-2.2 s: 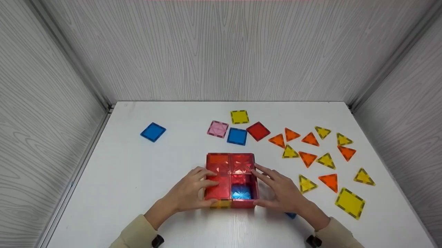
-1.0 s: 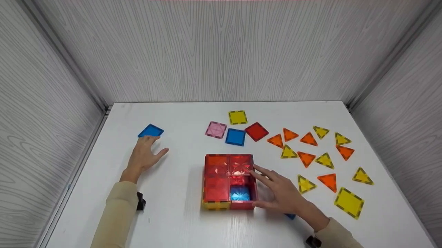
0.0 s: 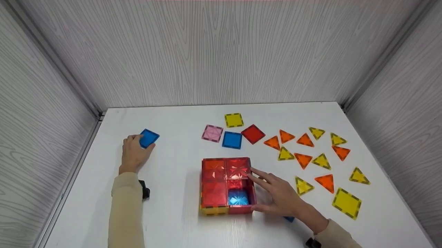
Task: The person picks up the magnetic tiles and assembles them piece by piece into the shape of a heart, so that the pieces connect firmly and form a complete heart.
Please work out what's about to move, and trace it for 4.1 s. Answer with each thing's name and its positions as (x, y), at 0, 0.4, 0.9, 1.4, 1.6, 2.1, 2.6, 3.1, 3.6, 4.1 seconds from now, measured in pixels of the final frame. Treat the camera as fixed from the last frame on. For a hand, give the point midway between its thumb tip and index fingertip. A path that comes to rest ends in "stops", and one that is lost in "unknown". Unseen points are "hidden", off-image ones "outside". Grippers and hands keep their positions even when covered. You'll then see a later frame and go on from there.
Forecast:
blue square magnetic tile: (148, 138) (149, 140) (161, 138) (188, 152) (202, 162) (232, 189) (241, 194) (241, 193) (238, 192) (214, 184)
mostly red magnetic tile box: (227, 185) (227, 185) (227, 185) (227, 185) (227, 185) (227, 185) (227, 185) (227, 185) (226, 185) (202, 178)
left hand: (146, 137) (147, 139) (160, 139) (186, 154) (199, 163) (228, 191) (239, 196) (227, 189) (211, 182) (186, 174)
right hand: (245, 188) (245, 187) (245, 188) (246, 187) (246, 187) (247, 187) (247, 187) (247, 187) (244, 187) (220, 180)

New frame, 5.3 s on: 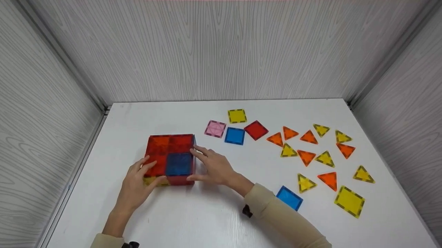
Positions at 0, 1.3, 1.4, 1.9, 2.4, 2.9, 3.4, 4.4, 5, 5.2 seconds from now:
blue square magnetic tile: (179, 165) (152, 158) stops
mostly red magnetic tile box: (170, 159) (144, 154) stops
yellow triangle magnetic tile: (305, 183) (305, 183) (305, 183) (305, 183) (304, 181) (283, 173) (255, 169) (212, 171) stops
left hand: (158, 167) (160, 160) (160, 160) (156, 159) (155, 159) (156, 159) (156, 159) (156, 159) (189, 165) (202, 169)
right hand: (186, 160) (218, 164) (233, 166) (290, 174) (293, 180) (272, 173) (246, 167) (203, 171) (235, 162) (258, 155)

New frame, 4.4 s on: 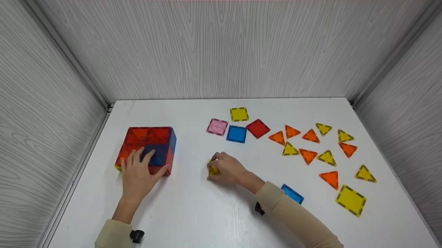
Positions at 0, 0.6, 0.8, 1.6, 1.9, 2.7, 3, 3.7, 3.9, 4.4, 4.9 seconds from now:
yellow triangle magnetic tile: (214, 169) (215, 169) (215, 169) (215, 169) (215, 168) (219, 169) (221, 169) (224, 169) (223, 169) (220, 170) (219, 170)
yellow triangle magnetic tile: (289, 149) (289, 149) (289, 149) (289, 150) (289, 150) (255, 160) (241, 164) (233, 166) (233, 166) (231, 166) (229, 166)
left hand: (158, 156) (191, 162) (203, 167) (213, 164) (213, 165) (217, 165) (219, 165) (224, 165) (223, 166) (220, 166) (218, 166)
right hand: (204, 169) (237, 160) (259, 153) (282, 147) (282, 146) (247, 157) (234, 164) (227, 166) (232, 163) (283, 153) (305, 156)

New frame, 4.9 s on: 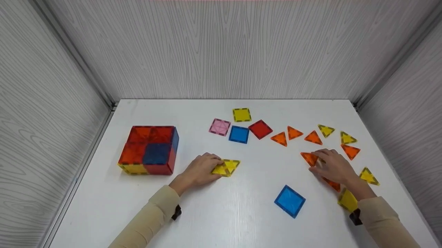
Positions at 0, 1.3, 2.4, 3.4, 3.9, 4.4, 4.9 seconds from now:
yellow triangle magnetic tile: (221, 169) (221, 169) (221, 169) (218, 167) (211, 159) (201, 150) (199, 150)
yellow triangle magnetic tile: (231, 165) (231, 165) (231, 164) (226, 162) (219, 156) (208, 148) (207, 148)
orange triangle magnetic tile: (310, 158) (257, 166) (241, 169) (236, 169) (227, 160) (217, 150) (216, 150)
left hand: (220, 165) (220, 165) (221, 166) (219, 159) (209, 152) (200, 144) (198, 144)
right hand: (308, 158) (253, 165) (238, 166) (233, 160) (223, 154) (213, 145) (212, 145)

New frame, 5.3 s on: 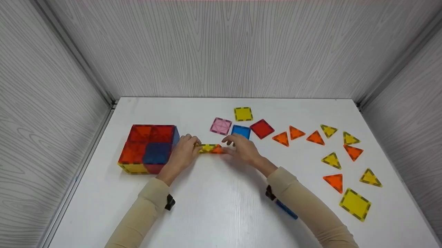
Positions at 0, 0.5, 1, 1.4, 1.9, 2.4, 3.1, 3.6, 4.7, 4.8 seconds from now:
orange triangle magnetic tile: (282, 138) (282, 138) (281, 138) (280, 140) (268, 149) (235, 170) (219, 175) stops
left hand: (199, 143) (198, 142) (198, 142) (198, 142) (198, 142) (198, 142) (198, 141) (204, 152) (220, 171) (219, 171)
right hand: (220, 143) (262, 132) (278, 134) (275, 137) (262, 145) (229, 167) (213, 172) (242, 165) (325, 156) (325, 156)

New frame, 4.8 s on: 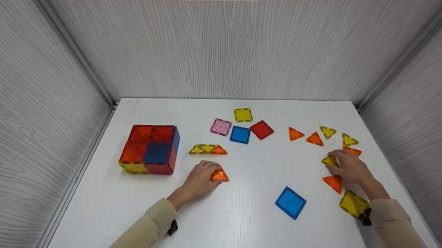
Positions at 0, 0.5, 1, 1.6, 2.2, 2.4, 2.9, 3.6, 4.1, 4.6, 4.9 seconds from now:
orange triangle magnetic tile: (220, 176) (220, 176) (220, 176) (221, 176) (223, 175) (225, 175) (229, 175) stops
yellow triangle magnetic tile: (330, 161) (328, 160) (294, 161) (256, 170) (252, 170) (246, 169) (238, 171) stops
left hand: (219, 171) (219, 171) (220, 171) (221, 172) (223, 172) (224, 172) (228, 171) stops
right hand: (324, 157) (320, 157) (288, 157) (249, 168) (246, 166) (241, 167) (234, 169) (252, 166) (303, 166) (326, 175) (329, 179)

